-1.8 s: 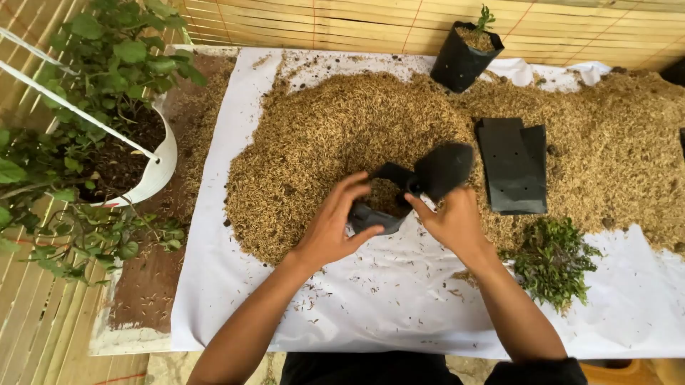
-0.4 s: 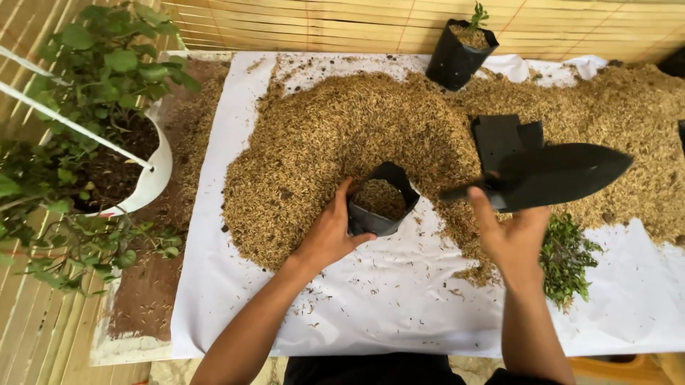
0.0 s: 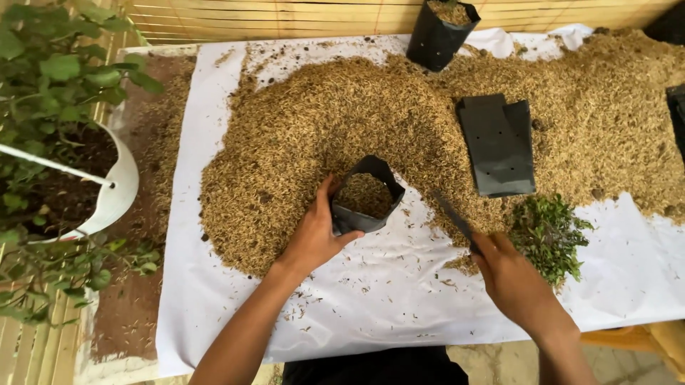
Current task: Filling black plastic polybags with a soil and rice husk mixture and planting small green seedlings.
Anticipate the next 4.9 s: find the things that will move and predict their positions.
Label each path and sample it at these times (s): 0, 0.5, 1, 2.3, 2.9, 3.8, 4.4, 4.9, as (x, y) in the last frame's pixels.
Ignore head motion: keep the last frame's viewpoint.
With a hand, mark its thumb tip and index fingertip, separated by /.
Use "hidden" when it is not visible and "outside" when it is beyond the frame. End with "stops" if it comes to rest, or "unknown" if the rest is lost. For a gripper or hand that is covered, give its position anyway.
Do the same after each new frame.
black garden trowel: (458, 222) (424, 193) (390, 156) (450, 166) (417, 158) (384, 148) (430, 173) (412, 172)
left hand: (361, 238)/(327, 173) (361, 232)/(331, 178) (361, 233)/(330, 176) (347, 211)/(349, 210) (362, 230)/(344, 185) (355, 238)/(331, 176) stops
right hand: (475, 256)/(469, 238) (448, 212)/(434, 197) (420, 166)/(403, 157) (391, 194)/(394, 168) (375, 189)/(376, 168) (359, 178)/(359, 161) (390, 197)/(390, 182) (377, 193)/(382, 172)

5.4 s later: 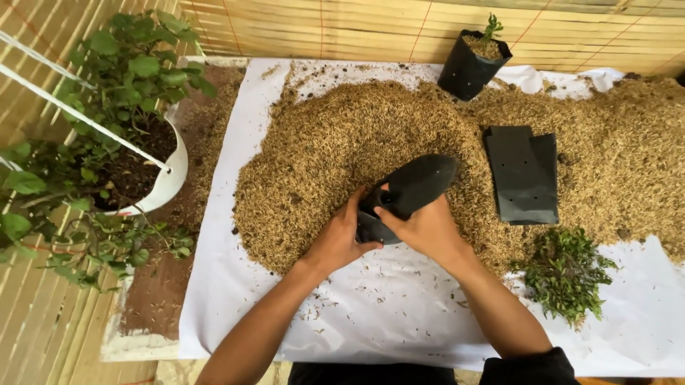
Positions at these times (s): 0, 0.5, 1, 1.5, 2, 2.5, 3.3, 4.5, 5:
black garden trowel: (412, 186) (442, 187) (450, 200) (413, 181) (449, 183) (555, 186) (437, 192) (426, 194) (502, 152)
open black polybag with husk mix: (380, 216) (384, 209) (386, 208) (380, 216) (388, 210) (392, 210) (401, 227) (389, 215) (396, 213)
left hand: (378, 248)/(361, 188) (378, 249)/(361, 189) (379, 249)/(361, 189) (380, 250)/(363, 188) (379, 249)/(360, 186) (379, 253)/(360, 187) (380, 262)/(377, 202) (379, 251)/(363, 190) (383, 234)/(379, 228)
right hand: (381, 212)/(383, 191) (405, 201)/(411, 182) (408, 216)/(413, 202) (385, 201)/(387, 186) (415, 206)/(420, 185) (507, 216)/(503, 197) (455, 209)/(450, 192) (463, 197)/(440, 193) (457, 192)/(461, 166)

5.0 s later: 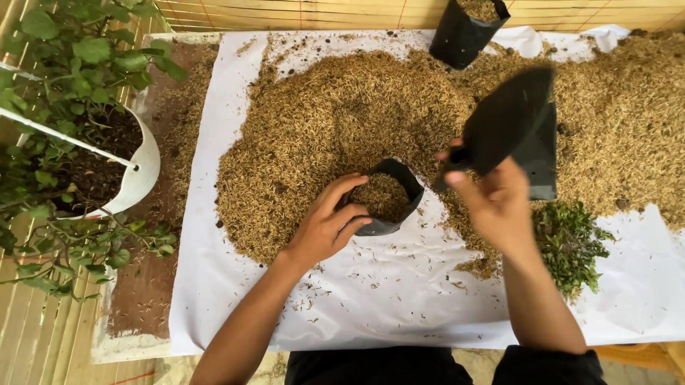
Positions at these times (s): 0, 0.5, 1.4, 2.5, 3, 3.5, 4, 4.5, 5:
black garden trowel: (498, 128) (429, 162) (429, 172) (438, 190) (429, 187) (435, 178) (462, 195) (410, 161) (407, 144)
left hand: (372, 221)/(367, 215) (371, 240)/(352, 175) stops
right hand: (449, 174)/(452, 146) (389, 189)/(394, 165) (388, 191)/(394, 178) (396, 212)/(399, 196) (379, 204)/(386, 188) (397, 198)/(401, 178) (487, 225)/(482, 213) (432, 177)/(433, 162) (436, 161)/(433, 144)

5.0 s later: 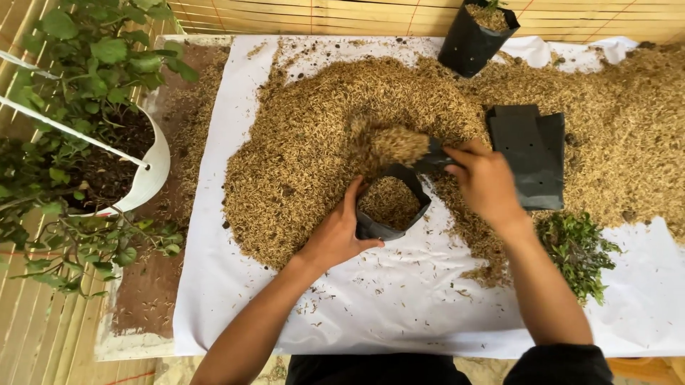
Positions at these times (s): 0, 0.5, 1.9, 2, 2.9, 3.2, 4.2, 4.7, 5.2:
black garden trowel: (417, 151) (425, 194) (458, 174) (443, 184) (460, 173) (477, 193) (475, 180) (488, 172) (453, 206)
left hand: (382, 245)/(359, 177) (383, 244)/(360, 176) (392, 246)/(380, 186) (391, 246)/(371, 179) (388, 246)/(357, 177) stops
right hand: (447, 169)/(443, 152) (469, 198)/(453, 189) (416, 203)/(412, 182) (410, 209)/(406, 189) (420, 193)/(419, 176) (426, 210)/(423, 192) (426, 201)/(421, 187) (491, 214)/(498, 196) (475, 233)/(479, 222)

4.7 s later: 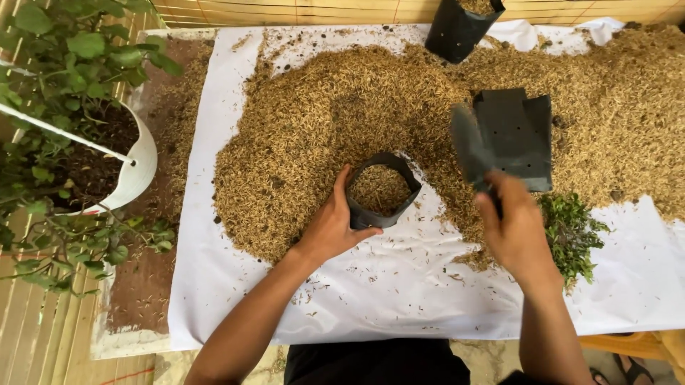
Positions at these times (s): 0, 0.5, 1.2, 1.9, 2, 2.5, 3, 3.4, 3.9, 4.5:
black garden trowel: (474, 155) (443, 192) (394, 148) (423, 175) (414, 180) (474, 145) (422, 149) (451, 176) (419, 152) (469, 146)
right hand: (478, 196)/(485, 178) (465, 217)/(468, 207) (413, 154)/(410, 139) (462, 181)/(451, 160) (453, 180)/(439, 167) (458, 159)/(451, 143) (387, 172)/(386, 157) (401, 201)/(397, 185) (382, 170)/(379, 160) (413, 185)/(412, 165)

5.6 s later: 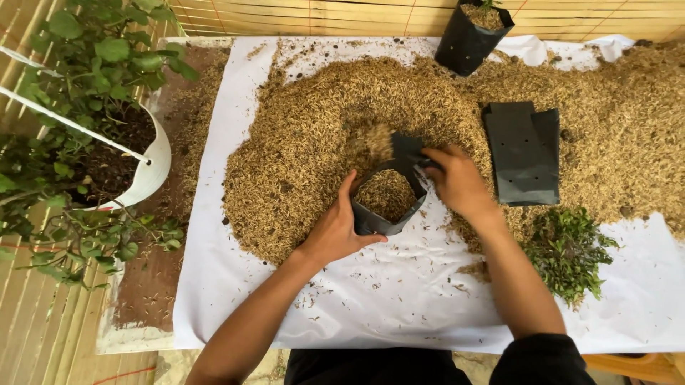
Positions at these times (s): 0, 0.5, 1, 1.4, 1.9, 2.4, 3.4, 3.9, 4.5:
black garden trowel: (405, 149) (427, 167) (444, 156) (455, 160) (455, 173) (448, 187) (435, 179) stops
bunch of small green seedlings: (568, 252) (568, 252) (568, 252) (568, 252) (568, 252) (568, 252) (568, 252) (566, 239) (531, 242)
left hand: (384, 240)/(354, 175) (387, 240)/(354, 175) (385, 241)/(354, 175) (383, 239)/(355, 175) (387, 241)/(358, 175) (386, 239)/(357, 175) (387, 236)/(355, 174) (392, 242)/(356, 173) (402, 260)/(387, 228)
right hand: (426, 171)/(420, 153) (470, 185)/(460, 162) (395, 200)/(393, 170) (410, 188)/(406, 170) (413, 191)/(417, 177) (463, 219)/(461, 206) (466, 200)/(470, 189) (562, 255)/(568, 248) (479, 244)/(483, 243)

